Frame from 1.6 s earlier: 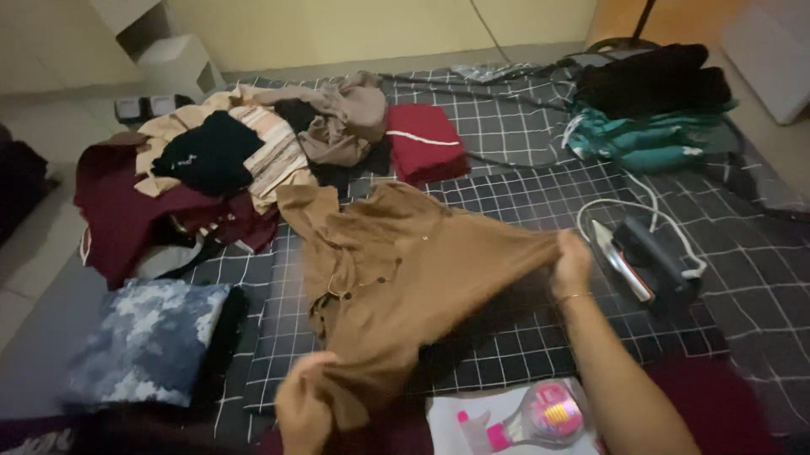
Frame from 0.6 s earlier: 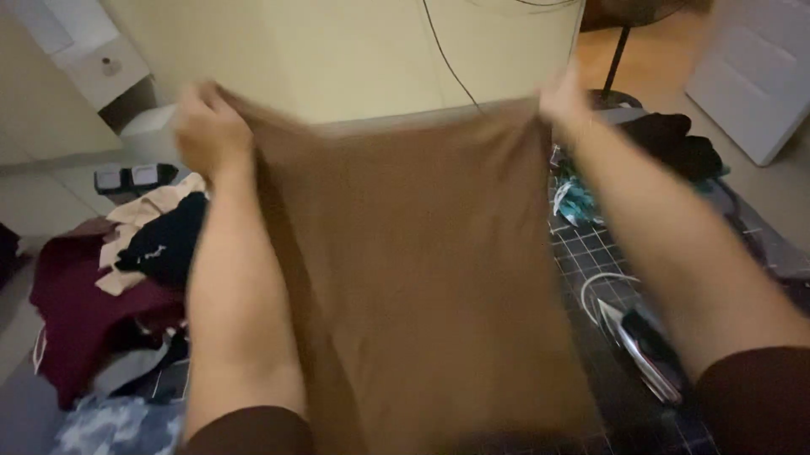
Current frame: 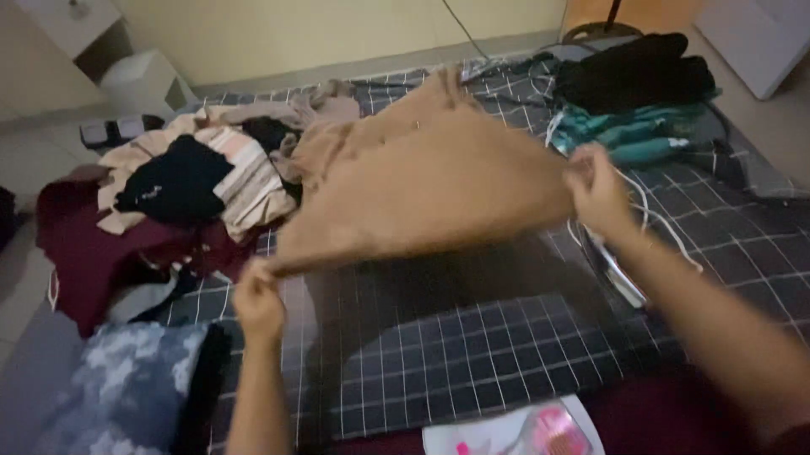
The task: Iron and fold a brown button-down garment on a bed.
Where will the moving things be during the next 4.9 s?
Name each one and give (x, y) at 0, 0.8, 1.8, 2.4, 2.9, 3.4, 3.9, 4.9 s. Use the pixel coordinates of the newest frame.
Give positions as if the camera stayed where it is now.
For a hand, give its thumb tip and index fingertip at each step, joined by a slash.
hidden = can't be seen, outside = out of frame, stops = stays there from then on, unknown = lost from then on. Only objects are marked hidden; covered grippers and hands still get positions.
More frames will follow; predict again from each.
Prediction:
brown button-down shirt: (424, 183) (443, 275) (450, 268) (458, 266) (447, 277) (437, 275) (428, 266) (438, 271)
corded clothes iron: (616, 272) (616, 272) (616, 272) (616, 272) (616, 272) (637, 289) (417, 304) (373, 318)
clear and pink spray bottle: (547, 434) (546, 450) (551, 329) (542, 377) outside outside stops
left hand: (266, 272)/(273, 268) (396, 401)/(372, 358) (348, 202)/(351, 207) (359, 281)/(356, 271) (350, 285)/(349, 286) (323, 296)/(322, 298) (338, 334)/(299, 338) (314, 351)/(290, 335)
right hand: (568, 178)/(573, 160) outside (515, 326)/(508, 301) (500, 372)/(489, 349) outside (631, 272)/(662, 257) (403, 297)/(420, 279) (355, 317)/(366, 299)

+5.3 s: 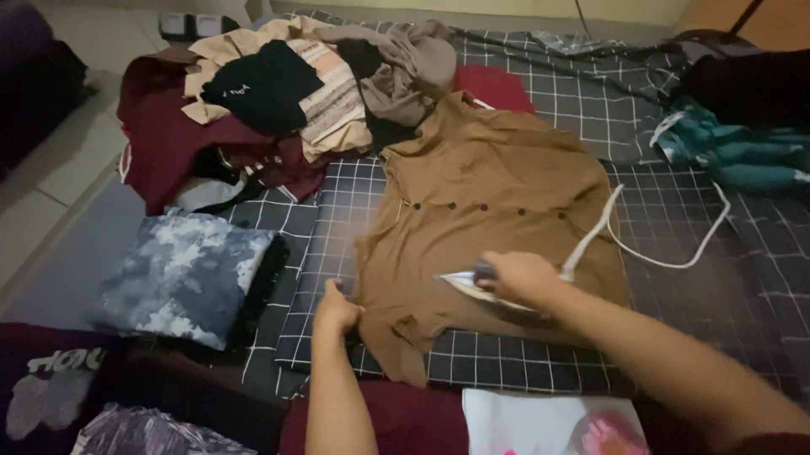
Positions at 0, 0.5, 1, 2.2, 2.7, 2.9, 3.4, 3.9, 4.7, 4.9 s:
corded clothes iron: (494, 286) (418, 270) (489, 269) (487, 227) (554, 244) (581, 260) (466, 317) (592, 284) (690, 277) (710, 281)
left hand: (365, 310)/(336, 281) (357, 310)/(345, 301) (366, 278)/(357, 259) (431, 270)/(395, 234) (429, 269)/(393, 234) (413, 258)/(388, 236) (391, 257)/(380, 238) (512, 301)/(495, 258) (392, 319)/(353, 281) (373, 297)/(333, 268)
right hand: (480, 283)/(492, 268) (409, 274)/(417, 259) (470, 262)/(483, 253) (478, 210)/(496, 206) (554, 224)/(566, 223) (571, 253)/(579, 245) (454, 320)/(454, 298) (597, 287)/(605, 274) (674, 256)/(701, 244) (605, 280)/(630, 261)

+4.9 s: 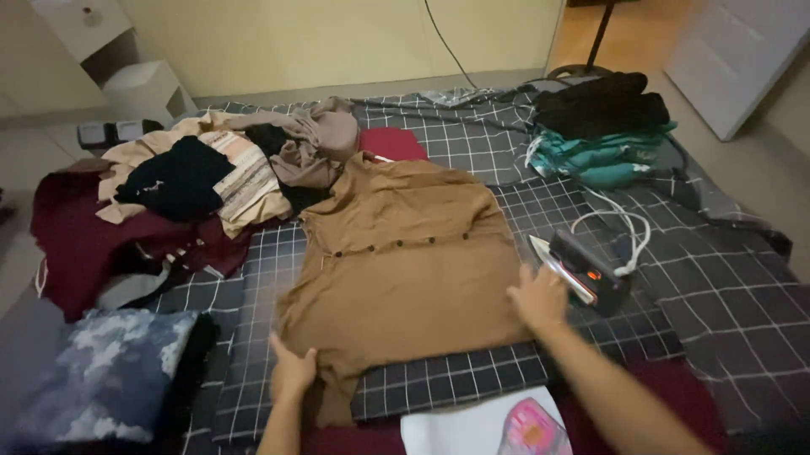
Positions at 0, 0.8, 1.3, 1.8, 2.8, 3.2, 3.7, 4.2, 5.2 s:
brown button-down shirt: (405, 265) (430, 340) (419, 339) (419, 337) (424, 334) (438, 340) (425, 335) (440, 337) (439, 333)
corded clothes iron: (582, 270) (582, 270) (582, 270) (582, 270) (368, 285) (424, 291) (446, 293) (446, 293) (407, 307)
left hand: (313, 348)/(271, 328) (376, 379)/(372, 337) (520, 347)/(501, 314) (517, 350)/(504, 320) (327, 306)/(318, 313) (335, 304)/(337, 306) (326, 288)/(328, 293) (312, 289)/(312, 294) (308, 298)/(305, 290)
right hand: (514, 287)/(531, 266) (532, 319)/(539, 314) (506, 281)/(525, 288) (551, 294)/(557, 284) (361, 280)/(372, 267) (422, 287)/(431, 272) (359, 321)/(364, 313) (343, 347)/(343, 338) (409, 315)/(410, 300)

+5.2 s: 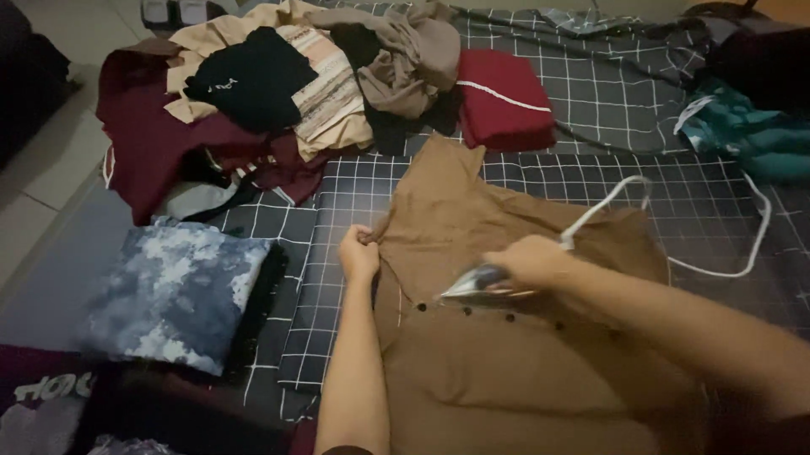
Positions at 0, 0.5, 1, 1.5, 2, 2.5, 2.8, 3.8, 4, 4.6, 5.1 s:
corded clothes iron: (491, 282) (462, 218) (440, 223) (410, 238) (445, 271) (598, 281) (527, 248) (581, 242) (543, 271) (605, 248) (522, 228)
left hand: (370, 244)/(368, 234) (366, 244)/(361, 231) (364, 245)/(357, 231) (369, 242)/(363, 231) (363, 216)/(354, 210) (495, 285)/(472, 241) (492, 285)/(465, 236) (489, 285)/(458, 232) (473, 262)/(447, 232) (442, 238)/(414, 214) (487, 233)/(475, 212)
right hand: (491, 291)/(494, 273) (450, 201)/(468, 196) (428, 210)/(448, 208) (396, 223)/(414, 214) (433, 269)/(436, 251) (585, 279)/(599, 268) (525, 233)/(539, 230) (568, 239)/(577, 231) (549, 270)/(552, 252) (603, 227)/(624, 224) (515, 207)/(535, 205)

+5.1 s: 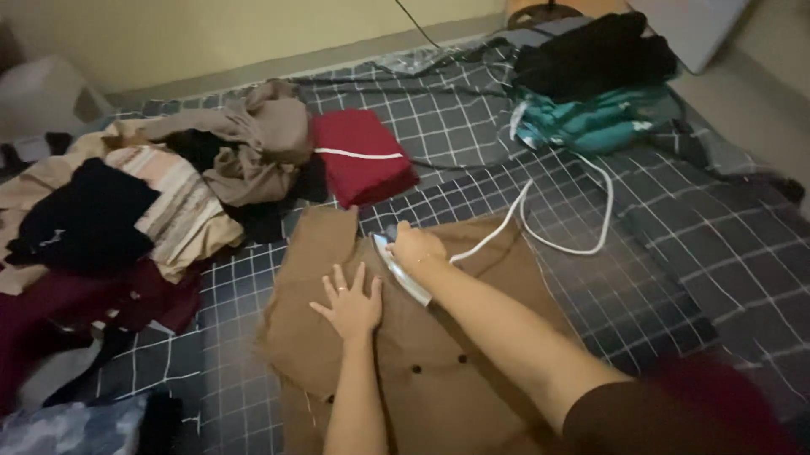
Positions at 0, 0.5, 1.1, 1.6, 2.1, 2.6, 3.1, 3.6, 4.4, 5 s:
brown button-down shirt: (418, 348) (418, 348) (418, 348) (418, 348) (418, 348) (418, 348) (418, 348) (418, 348) (422, 320) (413, 301)
corded clothes iron: (405, 265) (515, 253) (393, 275) (428, 257) (541, 238) (378, 327) (530, 298) (393, 329) (572, 227) (602, 227)
left hand: (377, 280)/(362, 263) (381, 278)/(357, 262) (358, 283)/(328, 273) (398, 285)/(364, 258) (395, 285)/(366, 263) (281, 301)/(274, 286) (333, 317)/(304, 296) (321, 317)/(297, 295) (306, 247)/(264, 249) (234, 223)/(222, 219)
right hand: (392, 248)/(412, 238) (502, 230)/(524, 223) (380, 263)/(397, 248) (415, 238)/(429, 228) (531, 216)/(550, 208) (363, 341)/(367, 320) (526, 310)/(520, 290) (386, 337)/(395, 316) (563, 209)/(571, 208) (501, 173)/(489, 162)

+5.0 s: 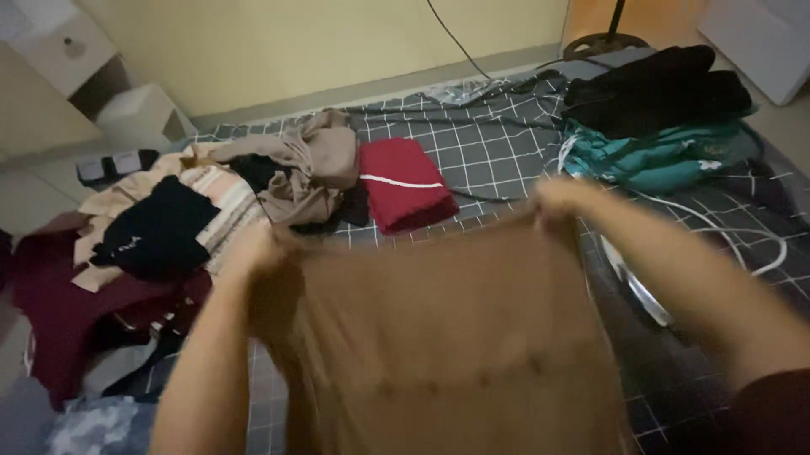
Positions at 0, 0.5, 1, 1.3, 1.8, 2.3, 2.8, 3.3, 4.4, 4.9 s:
brown button-down shirt: (443, 341) (393, 77) (447, 319) (454, 335) (452, 354) (424, 349) (426, 352) (419, 354) (432, 347) (421, 353)
corded clothes iron: (643, 281) (643, 281) (643, 281) (643, 281) (648, 289) (501, 316) (428, 345) (503, 359) (415, 427) (564, 382)
left hand: (285, 246)/(276, 241) (124, 93)/(101, 56) (305, 409)/(308, 389) (344, 410)/(300, 399) (328, 430)/(287, 406) (309, 396)/(291, 379) (311, 397)/(300, 387) (327, 411)/(295, 401) (311, 425)/(284, 408) (305, 429)/(285, 412)
right hand: (544, 219)/(533, 207) (667, 22)/(664, 10) (585, 360)/(582, 356) (594, 387)/(588, 384) (630, 316)/(639, 289) (492, 316)/(499, 292) (403, 336)/(424, 322) (488, 371)/(496, 350) (406, 441)/(411, 409) (556, 403)/(552, 379)

